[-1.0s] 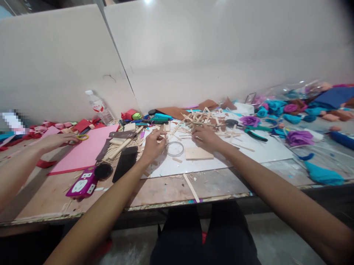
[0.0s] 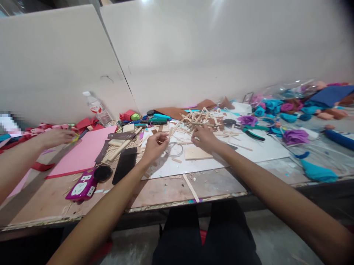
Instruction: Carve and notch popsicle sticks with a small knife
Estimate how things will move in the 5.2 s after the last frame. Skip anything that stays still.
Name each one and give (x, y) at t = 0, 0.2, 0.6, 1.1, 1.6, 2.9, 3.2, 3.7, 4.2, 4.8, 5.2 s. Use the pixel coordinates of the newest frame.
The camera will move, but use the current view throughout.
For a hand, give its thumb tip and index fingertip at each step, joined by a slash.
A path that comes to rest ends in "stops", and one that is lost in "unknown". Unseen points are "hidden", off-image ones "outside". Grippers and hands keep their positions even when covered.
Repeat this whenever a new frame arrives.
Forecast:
notched popsicle stick piece: (171, 133) (172, 134) (178, 139) (175, 143) (175, 142) (175, 146) (176, 147) (177, 151) (180, 143) stops
second popsicle stick: hidden (188, 133) (183, 130) (180, 133) (178, 144) hidden hidden hidden hidden hidden hidden
left hand: (171, 141)/(169, 138) (171, 142)/(170, 141) (180, 145)/(177, 142) (180, 145)/(175, 138) (174, 138)/(169, 141) (176, 138)/(173, 144) (176, 138)/(174, 145) (179, 141)/(177, 148) (182, 152)/(176, 134) (183, 157)/(179, 130) (183, 157)/(182, 135)
right hand: (190, 140)/(190, 135) (189, 138)/(189, 133) (189, 132)/(190, 134) (186, 136)/(188, 138) (184, 145)/(183, 146) (181, 150)/(180, 151) (180, 150)/(182, 152) (180, 148)/(182, 150) (185, 142)/(183, 144) (184, 145)/(185, 147) (185, 144)/(185, 147)

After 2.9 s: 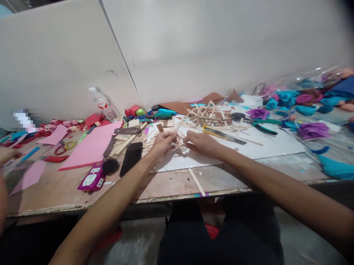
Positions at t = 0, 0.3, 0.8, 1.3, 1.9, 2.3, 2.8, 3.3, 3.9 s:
notched popsicle stick piece: (180, 140) (181, 141) (183, 145) (185, 136) (184, 136) (184, 138) (184, 139) (184, 139) (185, 134)
left hand: (181, 131)/(178, 138) (181, 132)/(179, 139) (185, 134)/(182, 142) (187, 145)/(181, 127) (188, 151)/(184, 122) (188, 150)/(188, 127) (188, 150)/(188, 129) (189, 152)/(188, 130) (191, 149)/(181, 120)
right hand: (186, 144)/(186, 145) (185, 144)/(187, 146) (186, 142)/(187, 144) (190, 136)/(189, 138) (189, 138)/(190, 140) (191, 138)/(190, 141) (190, 138)/(189, 141) (190, 138)/(189, 140) (191, 135)/(190, 138)

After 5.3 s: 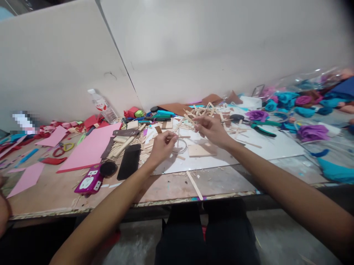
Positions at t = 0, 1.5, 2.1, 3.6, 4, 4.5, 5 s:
third popsicle stick: (190, 120) (185, 133) (186, 134) hidden hidden hidden hidden
left hand: (179, 136)/(178, 139) (175, 139)/(178, 138) (179, 138)/(181, 139) (181, 141)/(180, 141) (180, 139)/(180, 139) (181, 142)/(181, 141) (181, 143)/(183, 143)
right hand: (195, 125)/(193, 123) (186, 134)/(183, 127) (186, 138)/(182, 126) (184, 139)/(179, 137) (184, 137)/(178, 133) (187, 136)/(186, 130) (188, 139)/(189, 139)

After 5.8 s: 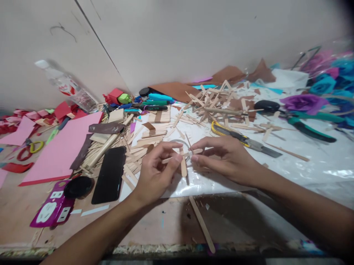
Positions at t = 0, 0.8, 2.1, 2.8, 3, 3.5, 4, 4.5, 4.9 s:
notched popsicle stick piece: (183, 158) (179, 162) (178, 168) (179, 172) (178, 172) (179, 165) (181, 153) (181, 157) (181, 157)
left hand: (183, 156)/(183, 150) (183, 165)/(185, 164) (184, 169)/(184, 168) (187, 177)/(186, 172) (185, 175)/(185, 171) (185, 166)/(183, 168) (188, 158)/(188, 161) (192, 161)/(188, 164) (193, 161)/(187, 166)
right hand: (192, 160)/(190, 158) (194, 170)/(190, 167) (193, 167)/(195, 174) (195, 171)/(201, 182) (195, 169)/(197, 180) (190, 163)/(191, 161) (192, 157)/(196, 158) (189, 168)/(196, 169) (186, 170)/(196, 169)

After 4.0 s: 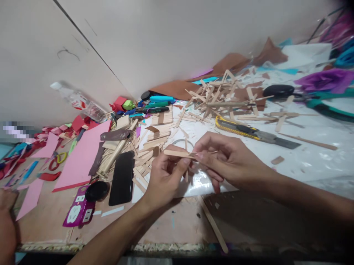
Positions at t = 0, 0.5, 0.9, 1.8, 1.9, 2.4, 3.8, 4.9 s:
notched popsicle stick piece: (183, 155) (183, 159) (183, 159) (184, 157) (183, 157) (188, 168) (194, 175) (192, 171)
left hand: (190, 159)/(191, 161) (194, 162)/(191, 165) (195, 162)/(190, 167) (196, 162)/(189, 156) (191, 163)/(189, 159) (192, 176)/(198, 168) (187, 177)/(195, 173) (190, 176)/(190, 168)
right hand: (192, 159)/(198, 159) (191, 169)/(200, 169) (188, 172)/(200, 169) (194, 164)/(199, 163) (196, 167)/(196, 165) (207, 172)/(196, 177) (199, 170)/(200, 175) (195, 165)/(195, 167)

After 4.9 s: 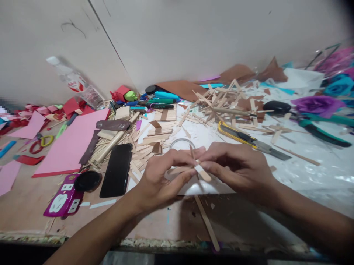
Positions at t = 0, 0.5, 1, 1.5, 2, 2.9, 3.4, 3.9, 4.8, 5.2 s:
notched popsicle stick piece: (199, 169) (196, 159) (195, 155) (194, 160) (198, 162) (200, 171) (201, 169) (202, 169) stops
left hand: (195, 174)/(198, 166) (197, 165)/(192, 154) (193, 164)/(191, 151) (192, 168)/(193, 150) (190, 169)/(195, 149) (199, 179)/(206, 169) (198, 177)/(209, 167) (198, 177)/(213, 167) (202, 178)/(213, 172) (201, 175)/(217, 173)
right hand: (202, 164)/(202, 165) (201, 158)/(203, 160) (202, 153)/(205, 161) (196, 163)/(206, 177) (206, 161)/(219, 177) (208, 167)/(219, 181) (208, 166)/(221, 179) stops

